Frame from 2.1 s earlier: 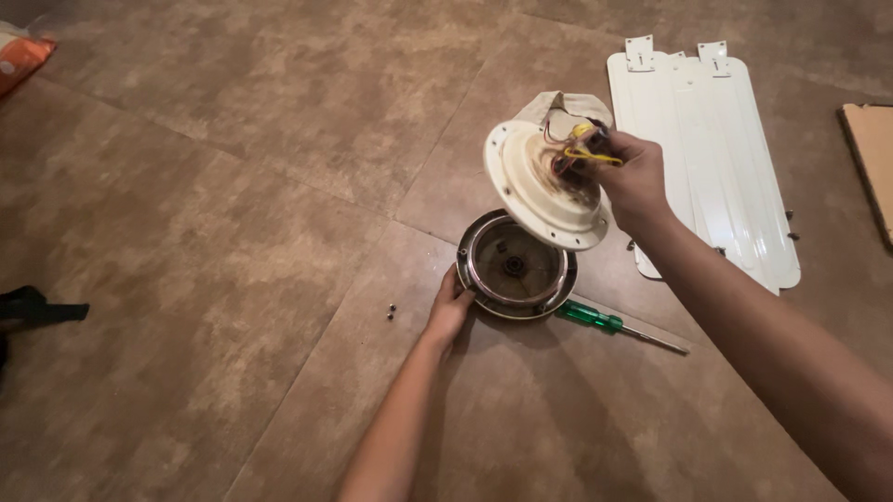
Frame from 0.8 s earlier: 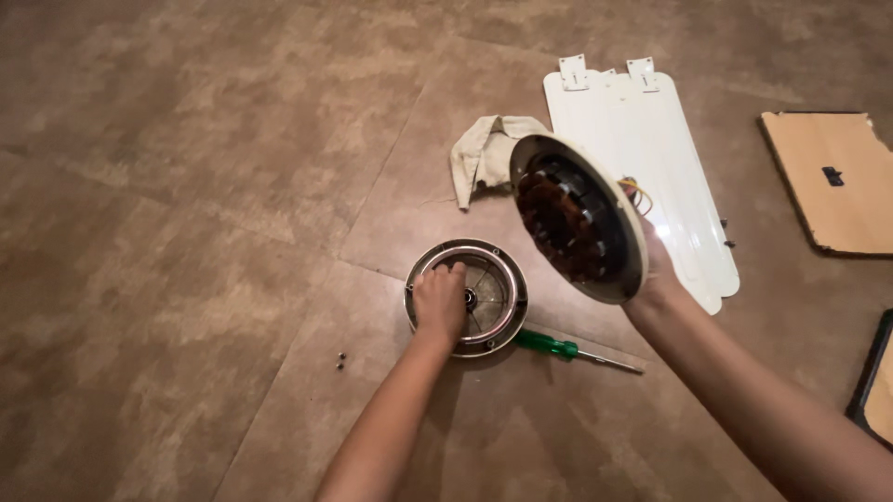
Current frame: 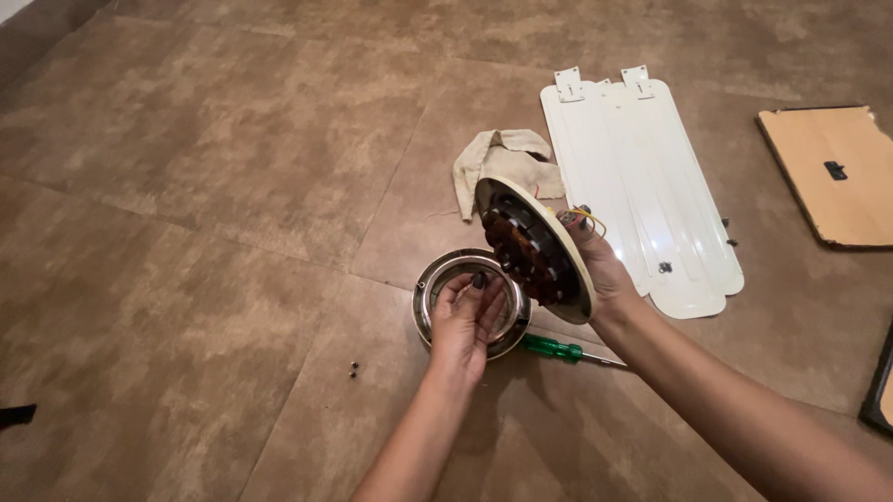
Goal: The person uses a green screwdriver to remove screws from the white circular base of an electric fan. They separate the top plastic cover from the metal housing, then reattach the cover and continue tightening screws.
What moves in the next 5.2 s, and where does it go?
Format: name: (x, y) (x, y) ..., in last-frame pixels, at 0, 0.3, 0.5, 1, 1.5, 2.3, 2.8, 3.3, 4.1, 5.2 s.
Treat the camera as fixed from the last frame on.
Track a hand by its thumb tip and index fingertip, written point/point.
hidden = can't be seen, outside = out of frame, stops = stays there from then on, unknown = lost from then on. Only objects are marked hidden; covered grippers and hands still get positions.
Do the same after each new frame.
white round fan motor cover with yellow capacitor: (536, 250) (531, 254) (527, 257) (520, 265) (519, 264) (488, 288) (474, 299) stops
left hand: (478, 286)/(470, 274) (490, 282)/(487, 264) (498, 280)/(488, 264) (501, 282)/(491, 276) (498, 288)/(483, 269) (433, 312)/(421, 292) (416, 317)/(414, 321) (434, 323)/(422, 333) (420, 318)/(423, 325) (421, 315)/(420, 309)
right hand: (576, 217)/(547, 221) (579, 220)/(547, 218) (581, 219)/(551, 218) (565, 229)/(543, 226) (556, 228)/(538, 227) (512, 254)/(505, 242) (486, 283)/(483, 268) (479, 293)/(478, 269) (477, 291)/(477, 264) (497, 295)/(490, 238)

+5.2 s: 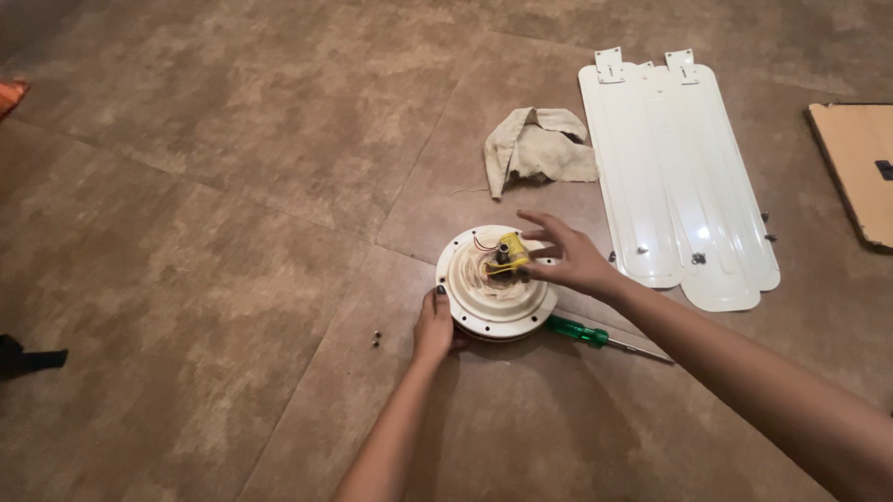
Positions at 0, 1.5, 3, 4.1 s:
left hand: (444, 290)/(442, 285) (415, 305)/(428, 307) (453, 304)/(455, 312) (451, 310)/(468, 318)
right hand: (524, 273)/(521, 215) (543, 314)/(543, 282) (509, 278)/(483, 246) (502, 315)/(513, 244)

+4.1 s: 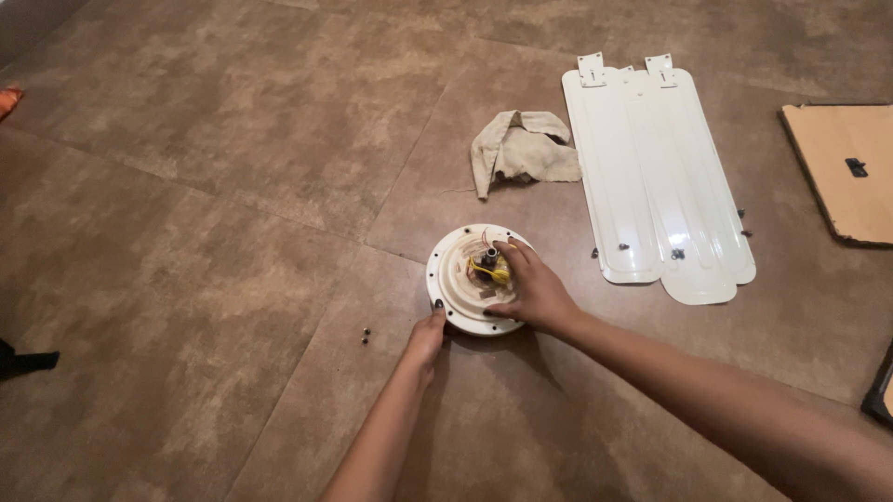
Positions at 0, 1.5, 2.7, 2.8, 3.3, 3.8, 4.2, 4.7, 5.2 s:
left hand: (442, 310)/(458, 317) (440, 318)/(455, 319) (430, 299)/(430, 283) (438, 298)/(433, 277) (466, 319)/(424, 271) (488, 339)/(424, 276) (491, 338)/(424, 278) stops
right hand: (490, 312)/(500, 243) (482, 315)/(458, 293) (531, 331)/(497, 310) (530, 335)/(501, 308) (531, 314)/(532, 250) (518, 331)/(531, 248) (512, 330)/(532, 252) (498, 334)/(534, 261) (527, 328)/(533, 266)

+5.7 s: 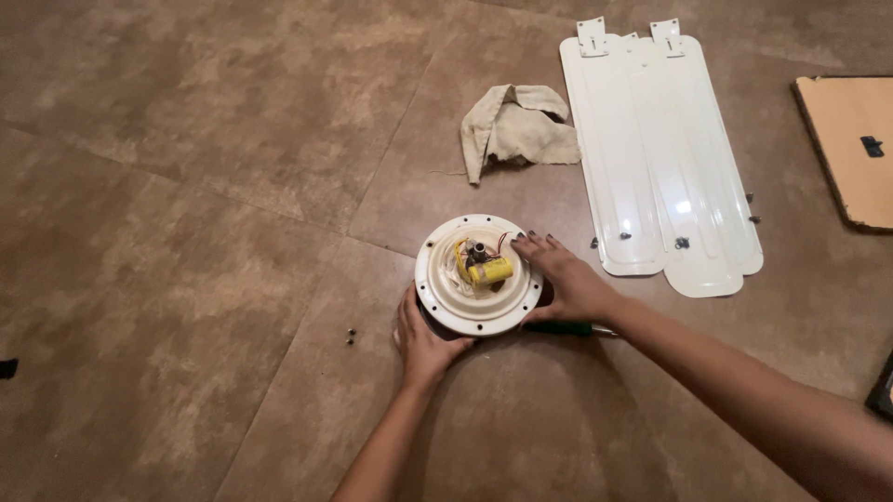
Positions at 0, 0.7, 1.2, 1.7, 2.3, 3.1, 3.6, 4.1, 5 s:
white round fan motor cover with yellow capacitor: (479, 275) (476, 275) (476, 275) (478, 276) (476, 276) (470, 280) (470, 277) (497, 242) (494, 272)
left hand: (472, 339)/(410, 282) (475, 337)/(409, 283) (473, 337)/(410, 283) (471, 342)/(409, 284) (471, 343)/(408, 284) (473, 341)/(407, 286) (474, 340)/(409, 288) (466, 344)/(409, 288) (452, 330)/(415, 289)
right hand: (520, 321)/(514, 238) (492, 349)/(522, 281) (523, 331)/(512, 300) (542, 310)/(531, 259) (538, 346)/(531, 311) (472, 260)/(481, 252) (484, 256)/(489, 245) (535, 204)/(532, 195) (524, 246)/(522, 233)

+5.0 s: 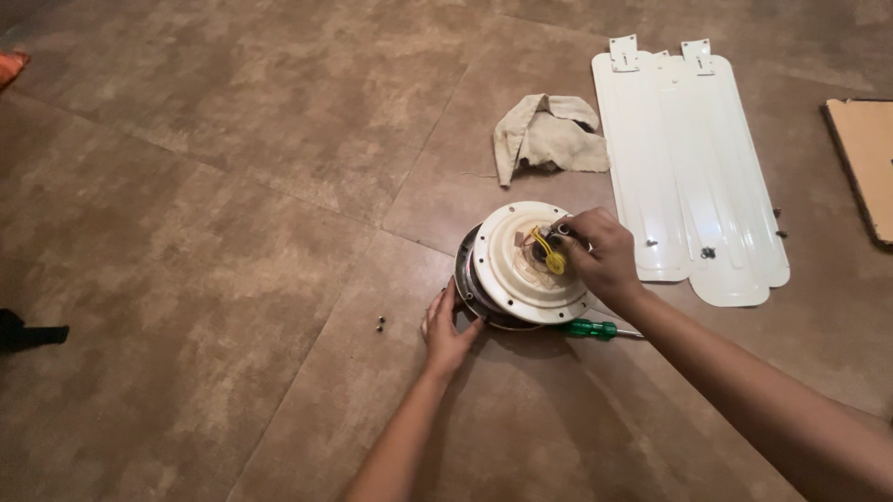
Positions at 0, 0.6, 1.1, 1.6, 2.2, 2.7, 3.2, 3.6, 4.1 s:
white round fan motor cover with yellow capacitor: (533, 262) (523, 260) (520, 253) (518, 261) (518, 263) (519, 268) stops
left hand: (483, 321)/(449, 279) (492, 326)/(449, 278) (487, 303)/(454, 275) (500, 321)/(452, 278) (506, 327)/(456, 275) (504, 328)/(457, 274) (496, 327)/(458, 279) (497, 330)/(464, 295) (511, 333)/(460, 299)
right hand: (564, 238)/(563, 226) (545, 239)/(549, 225) (537, 237)/(542, 222) (538, 241)/(538, 229) (537, 247)/(534, 232) (531, 250)/(530, 237) (534, 257)/(533, 241) (537, 264)/(531, 245) (536, 270)/(530, 238)

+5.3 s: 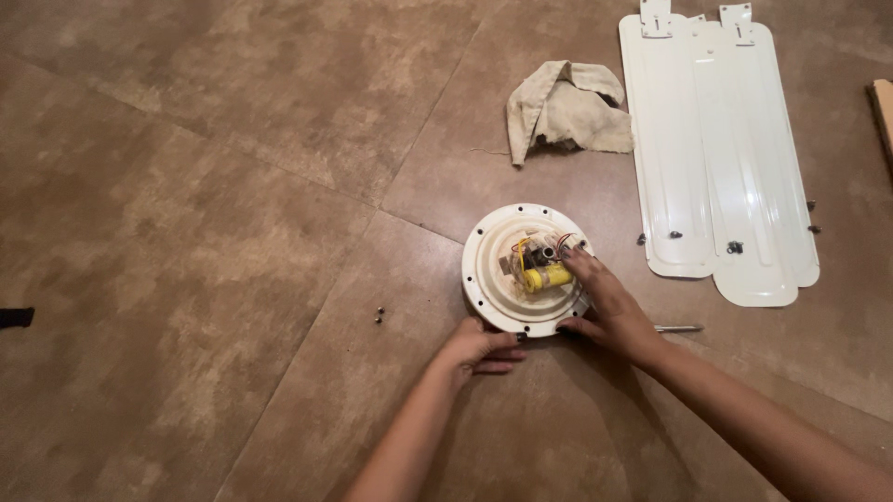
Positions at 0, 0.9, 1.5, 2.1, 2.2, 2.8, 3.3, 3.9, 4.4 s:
small dark screw: (378, 319) (378, 319) (378, 319) (378, 319) (377, 320) (371, 323) (436, 331) (518, 341) (519, 324)
left hand: (514, 336)/(512, 326) (509, 326)/(508, 319) (505, 323)/(504, 317) (450, 310)/(456, 309) (415, 304)/(413, 299) (372, 324)/(371, 313) (486, 328)/(485, 323) (508, 345)/(516, 344) (488, 343)/(486, 332)
right hand: (560, 322)/(567, 259) (651, 264)/(647, 251) (619, 278)/(606, 262) (651, 258)/(644, 241) (649, 255)/(641, 235) (658, 253)/(653, 237) (557, 345)/(552, 317) (546, 353)/(541, 338) (531, 329)/(524, 318)

